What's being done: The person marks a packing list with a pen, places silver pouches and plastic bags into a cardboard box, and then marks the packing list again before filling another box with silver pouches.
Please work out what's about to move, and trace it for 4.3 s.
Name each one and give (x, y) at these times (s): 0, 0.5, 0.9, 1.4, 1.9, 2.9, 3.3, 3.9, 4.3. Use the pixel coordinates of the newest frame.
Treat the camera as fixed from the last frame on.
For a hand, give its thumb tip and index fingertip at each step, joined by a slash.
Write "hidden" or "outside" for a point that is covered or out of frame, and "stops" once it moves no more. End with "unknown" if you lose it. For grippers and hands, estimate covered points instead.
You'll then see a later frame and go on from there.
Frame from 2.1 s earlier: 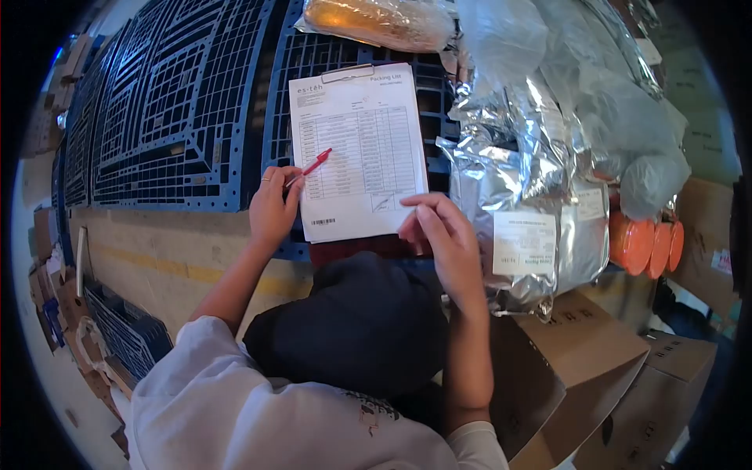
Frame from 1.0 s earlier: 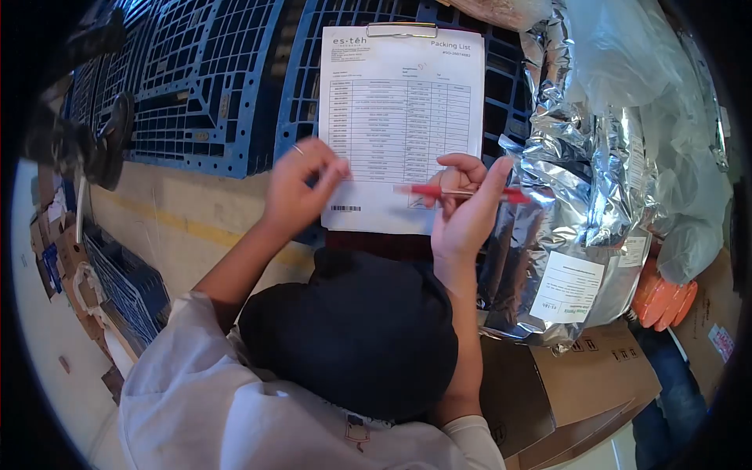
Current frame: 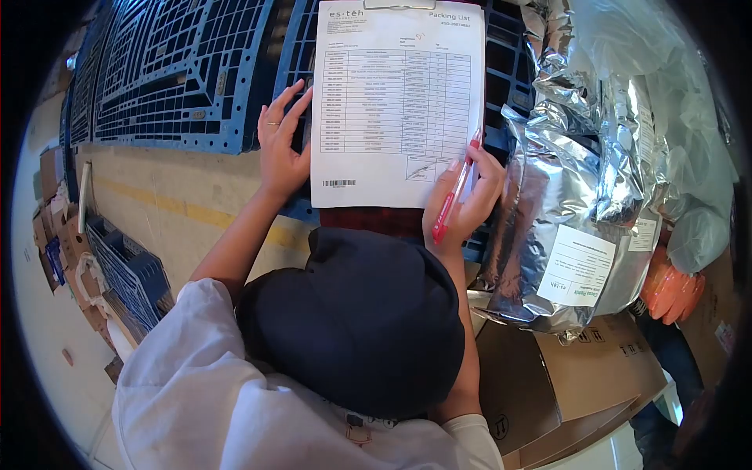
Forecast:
red pen: (457, 188) (492, 233) (501, 117) (568, 224) (511, 139) (487, 120) (479, 131) (480, 133) (487, 137)
packing list top sheet: (397, 106) (393, 105) (394, 102) (369, 99) (370, 10) (373, 14) stops
left hand: (319, 129)/(312, 92) (339, 72)/(345, 36) (321, 66)/(340, 56) (323, 61)/(332, 44) (312, 40)/(303, 52) (311, 38)/(307, 42) stops
right hand: (454, 165)/(473, 149) (496, 188)/(522, 183) (479, 78)/(487, 82) (572, 174)/(585, 176) (501, 104)/(503, 105) (457, 92)/(470, 95) (451, 104)/(464, 106) (456, 104)/(468, 108) (460, 106)/(474, 111)

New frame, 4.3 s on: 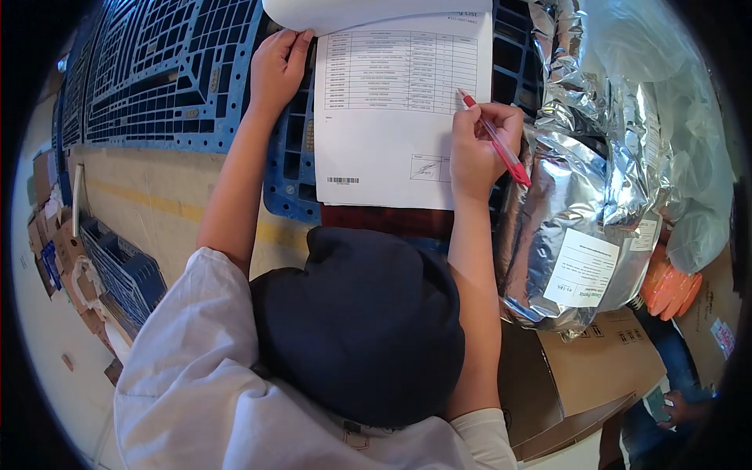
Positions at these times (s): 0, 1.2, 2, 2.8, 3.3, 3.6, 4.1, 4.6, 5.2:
red pen: (495, 137) (492, 139) (493, 137) (506, 147) (589, 212) (531, 161) (480, 172) (475, 186) (483, 151)
packing list top sheet: (374, 12) (374, 14) (375, 14) (384, 15) (413, 85) (407, 108) stops
left hand: (310, 33)/(306, 37) (312, 33)/(309, 34) (312, 34)/(307, 35) (321, 42)/(317, 33) (322, 52)/(331, 39) (322, 50)/(341, 46) stops
right hand: (467, 105)/(481, 111) (462, 109)/(477, 113) (465, 107)/(478, 110) (489, 108)/(505, 92) (598, 158)/(609, 146) (516, 114)/(522, 107) (465, 131)/(480, 127) (446, 145)/(462, 143) (459, 109)/(471, 112)

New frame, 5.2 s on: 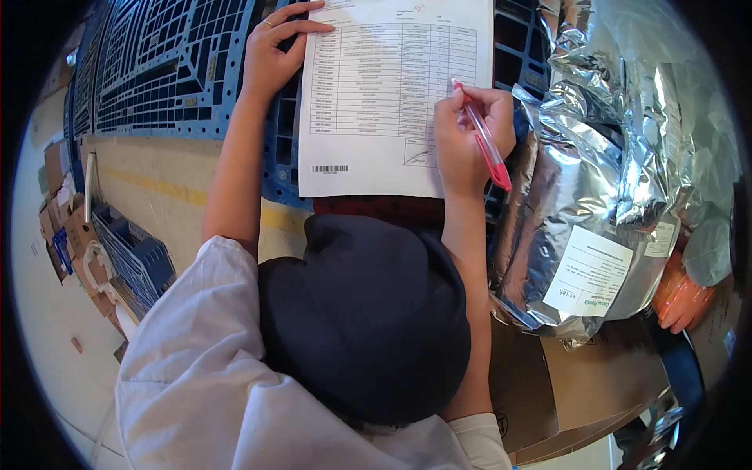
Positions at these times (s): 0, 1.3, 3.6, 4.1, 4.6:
red pen: (482, 135) (450, 135) hidden hidden hidden
right hand: (455, 89)/(468, 92) (464, 101)/(473, 69) unknown

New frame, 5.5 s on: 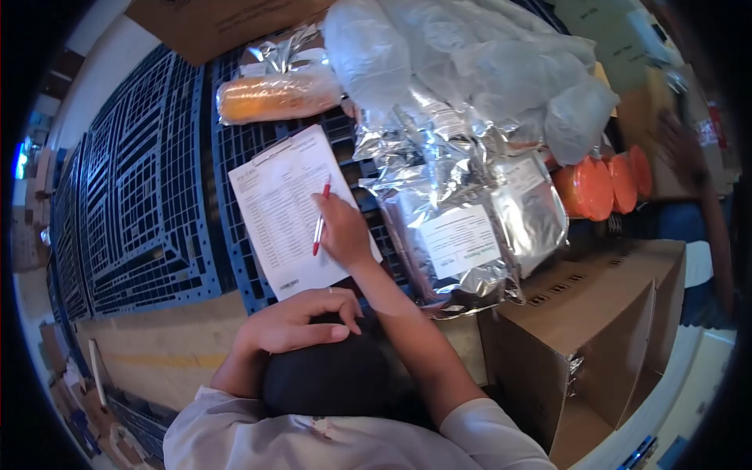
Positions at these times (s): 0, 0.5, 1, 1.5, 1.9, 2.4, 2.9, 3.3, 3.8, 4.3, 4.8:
red pen: (321, 217) (338, 210) (341, 218) (342, 219) (348, 215) (311, 228) stops
translucent plastic sleeve of cups: (367, 53) (367, 53) (367, 53) (367, 53) (367, 53) (367, 53) (361, 41) (364, 41) (351, 48) (265, 93) (199, 144)
bunch of translucent plastic sleeves: (458, 65) (458, 65) (458, 65) (458, 65) (458, 65) (458, 65) (458, 65) (458, 65) (479, 43) (539, 53) (604, 32)
left hand: (346, 333)/(349, 332) (280, 250)/(279, 258) (250, 240)/(239, 220) (255, 239)/(254, 223) (256, 239)/(254, 225) (260, 149)/(249, 137) (365, 61)/(321, 44) (399, 59)/(376, 34) (355, 66)/(330, 48) (198, 162)/(229, 127) (190, 171)/(184, 163)
right hand: (325, 216)/(318, 197) (329, 202)/(327, 187) (326, 209)/(329, 201) (325, 210)/(330, 203) (335, 203)/(337, 194) (321, 223)/(312, 208) (342, 253)/(346, 258) (432, 51)/(441, 37) (483, 59)/(480, 41) (611, 42)/(608, 43) unknown

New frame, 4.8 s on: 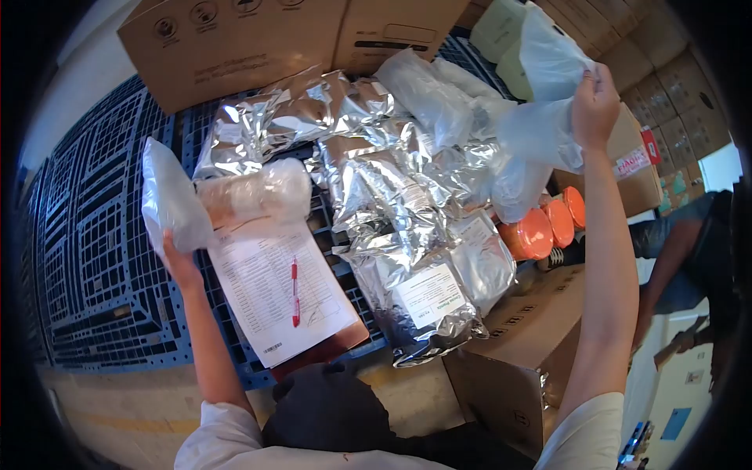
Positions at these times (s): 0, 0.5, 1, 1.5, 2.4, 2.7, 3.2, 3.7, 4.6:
bunch of translucent plastic sleeves: (546, 100) (404, 121) (473, 133) stops
silver foil pouch: (239, 135) (239, 135) (227, 134) (219, 112) (478, 315) (575, 347) (606, 415) (603, 424) hidden
silver foil pouch: (300, 106) (300, 106) (300, 106) (300, 106) (300, 109) (295, 111) (247, 97) (354, 271) (558, 384)
left hand: (169, 231)/(159, 221) (149, 202)/(137, 183) (265, 156)/(245, 152) (211, 86)/(217, 101) (305, 114)/(285, 118) (283, 108)/(275, 134) (237, 100)/(235, 105) (234, 308)/(220, 219) (589, 460)/(595, 447)
right hand: (586, 69)/(583, 67) (486, 48)/(470, 54) (485, 121)/(482, 109) (445, 194)/(455, 144) (500, 328)/(496, 313) (590, 371)/(592, 357) (610, 438)/(609, 431) (608, 445)/(609, 439) (622, 428)/(606, 422)

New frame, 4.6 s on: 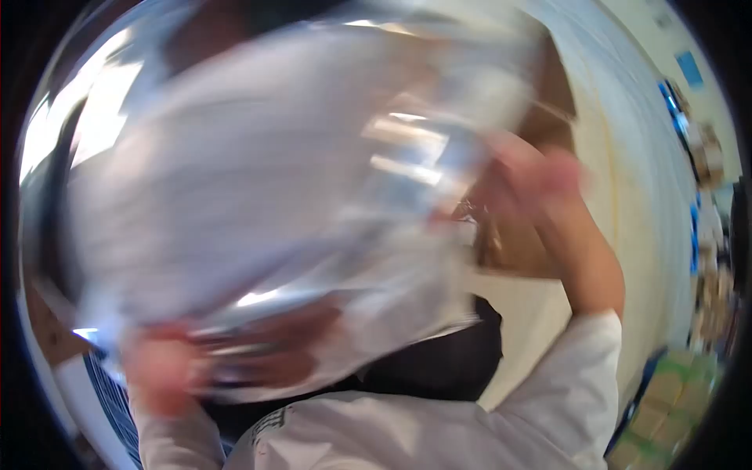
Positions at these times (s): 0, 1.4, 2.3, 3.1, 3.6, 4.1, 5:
silver foil pouch: (294, 200) hidden (458, 216) (458, 216) (458, 216) (458, 216) hidden
silver foil pouch: hidden (140, 247) (131, 246) (65, 301) (303, 135) (525, 123) hidden
left hand: (221, 394)/(203, 357) (119, 252)/(130, 260) (115, 250)/(119, 255) (62, 319)/(61, 308) (189, 283)/(186, 235) (234, 268)/(236, 248) (142, 354)/(142, 345)
right hand: (503, 129)/(418, 164) (486, 243)/(486, 224) (320, 285)/(307, 266) (285, 277)/(272, 261) (408, 154)/(370, 136) (566, 159)/(556, 140) (434, 199)/(432, 189)

